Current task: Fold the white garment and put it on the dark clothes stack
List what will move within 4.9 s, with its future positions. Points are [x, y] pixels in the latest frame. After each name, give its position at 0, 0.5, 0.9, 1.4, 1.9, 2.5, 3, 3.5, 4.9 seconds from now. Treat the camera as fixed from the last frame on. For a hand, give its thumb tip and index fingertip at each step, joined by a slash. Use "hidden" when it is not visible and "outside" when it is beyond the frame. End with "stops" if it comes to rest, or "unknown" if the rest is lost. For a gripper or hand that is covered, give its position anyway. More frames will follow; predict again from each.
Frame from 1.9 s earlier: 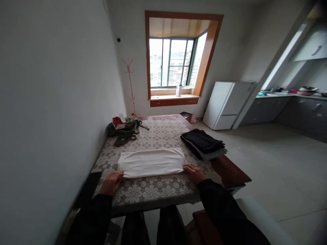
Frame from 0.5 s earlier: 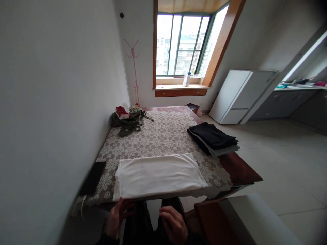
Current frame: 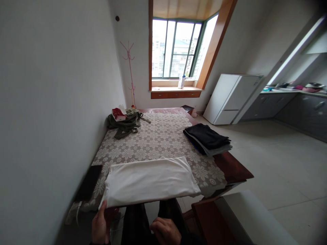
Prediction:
white garment: [151, 181] [151, 181] [150, 181] [168, 175] [167, 177] [172, 177] [173, 178] [174, 178] [170, 190]
left hand: [108, 202]/[111, 200] [111, 197]/[111, 192] [110, 193]/[111, 188] [183, 195]/[181, 175] [150, 203]/[155, 191] [154, 202]/[157, 200] [154, 202]/[157, 199] [154, 197]/[158, 206] [155, 203]/[157, 203]
right hand: [154, 232]/[149, 232] [152, 238]/[148, 239] [157, 175]/[153, 170] unknown

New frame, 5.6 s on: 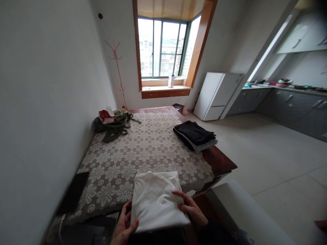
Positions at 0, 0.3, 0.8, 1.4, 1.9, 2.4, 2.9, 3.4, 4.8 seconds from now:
white garment: [158, 200] [156, 201] [174, 134] [189, 125] [191, 118] [194, 110] [191, 125] [187, 111] hidden
left hand: [137, 218]/[134, 199] [135, 225]/[138, 200] [154, 150]/[154, 144] [154, 148]/[155, 147] [154, 149]/[155, 148] [154, 149]/[155, 148] [155, 149]/[155, 148] [153, 150]/[155, 148] [152, 153]/[156, 149]
right hand: [179, 208]/[173, 192] [177, 208]/[170, 192] [182, 132]/[181, 122] [196, 124]/[198, 119] unknown

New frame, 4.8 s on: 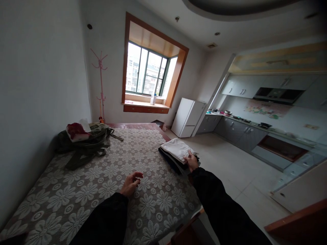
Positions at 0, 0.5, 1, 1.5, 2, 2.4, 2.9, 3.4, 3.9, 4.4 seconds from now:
white garment: hidden [176, 148] [182, 147] [181, 146] [182, 147] stops

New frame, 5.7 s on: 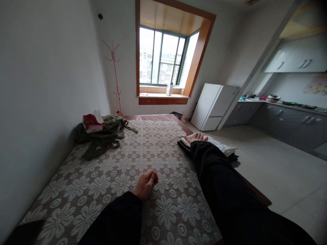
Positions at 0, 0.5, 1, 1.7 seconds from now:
left hand: [157, 172]/[157, 183] [155, 171]/[156, 178] [155, 173]/[159, 174] [155, 173]/[155, 179]

